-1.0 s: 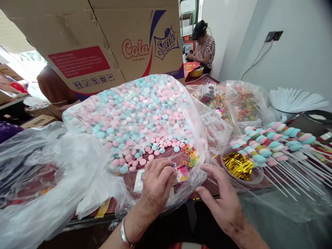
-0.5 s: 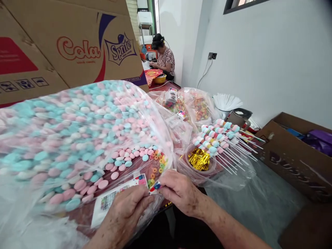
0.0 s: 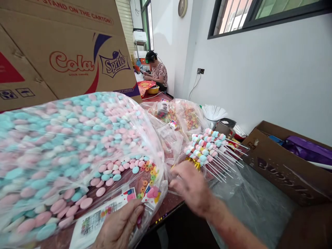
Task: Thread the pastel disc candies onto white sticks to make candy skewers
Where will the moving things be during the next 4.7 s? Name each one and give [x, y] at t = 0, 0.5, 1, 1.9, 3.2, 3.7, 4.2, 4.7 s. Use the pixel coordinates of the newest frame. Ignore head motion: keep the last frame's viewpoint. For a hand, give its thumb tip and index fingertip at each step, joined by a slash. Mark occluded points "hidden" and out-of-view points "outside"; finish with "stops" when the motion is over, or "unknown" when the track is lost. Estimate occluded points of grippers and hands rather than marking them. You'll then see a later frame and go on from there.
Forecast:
clear printed candy wrapper: [144, 206] [138, 204] [125, 223] [122, 241] outside outside outside outside
pastel candy skewer on white stick: hidden [213, 137] [168, 177] [164, 194] [169, 216] [165, 221] [164, 225] [163, 225]
left hand: [140, 209]/[145, 203] [137, 202]/[140, 209] [132, 204]/[136, 211] [142, 214]/[143, 225] outside/[169, 195] outside/[153, 247] outside/[155, 242] outside/[156, 246]
right hand: [178, 176]/[176, 172] [225, 144]/[222, 141] [193, 174]/[183, 172] [187, 181]/[179, 182] [186, 196]/[185, 206] [186, 198]/[185, 208] [187, 205]/[187, 216] [185, 202]/[183, 212]

